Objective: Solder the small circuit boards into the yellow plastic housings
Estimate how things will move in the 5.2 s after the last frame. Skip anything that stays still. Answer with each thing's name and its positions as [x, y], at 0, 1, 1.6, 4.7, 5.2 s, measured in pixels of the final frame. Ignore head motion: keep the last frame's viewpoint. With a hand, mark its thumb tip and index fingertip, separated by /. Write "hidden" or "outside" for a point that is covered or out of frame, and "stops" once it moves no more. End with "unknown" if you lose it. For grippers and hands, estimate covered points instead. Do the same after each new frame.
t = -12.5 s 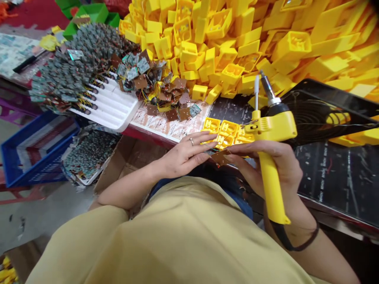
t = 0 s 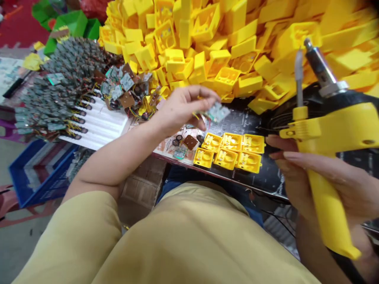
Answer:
yellow soldering gun: [321, 146] [355, 170] hidden hidden outside
brown-backed circuit board with buzzer: [217, 113] [270, 168] hidden [318, 206] [350, 220]
left hand: [237, 87]/[222, 102] [257, 139]/[241, 139] outside [332, 187]/[319, 187] [374, 206]/outside
right hand: [268, 164]/[273, 158] [268, 176]/[324, 179] unknown

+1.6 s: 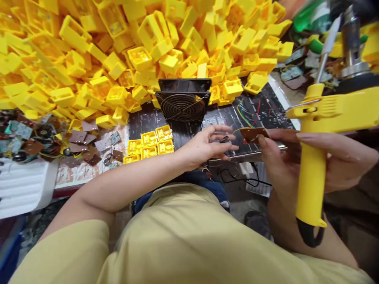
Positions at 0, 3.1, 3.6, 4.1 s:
left hand: [232, 145]/[231, 132] [222, 142]/[221, 145] [238, 143]/[239, 144] [245, 145]/[244, 148]

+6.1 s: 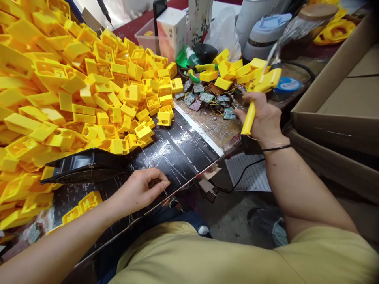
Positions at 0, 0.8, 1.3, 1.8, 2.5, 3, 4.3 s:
yellow soldering gun: [261, 87] [245, 86] [271, 90] [267, 86] [256, 93] [237, 109] [258, 92]
left hand: [169, 182]/[166, 189] [174, 184]/[173, 192] [174, 184]/[173, 192] [205, 132]/[208, 126] [206, 121]/[213, 116] [210, 123]/[216, 116] [210, 128]/[208, 134]
right hand: [231, 113]/[241, 98] [223, 112]/[229, 99] [244, 110]/[254, 96] [235, 109]/[249, 94] [230, 111]/[238, 99] [210, 131]/[217, 120] [236, 116]/[238, 103]

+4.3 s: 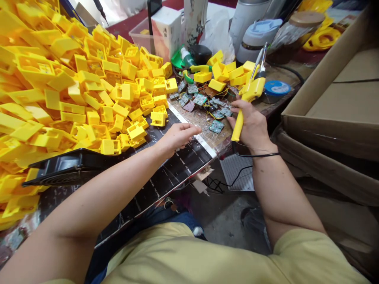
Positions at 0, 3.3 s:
yellow soldering gun: [249, 95] [229, 158]
left hand: [202, 129]/[200, 135] [181, 144]/[180, 139]
right hand: [228, 118]/[231, 105] [221, 175]/[233, 138]

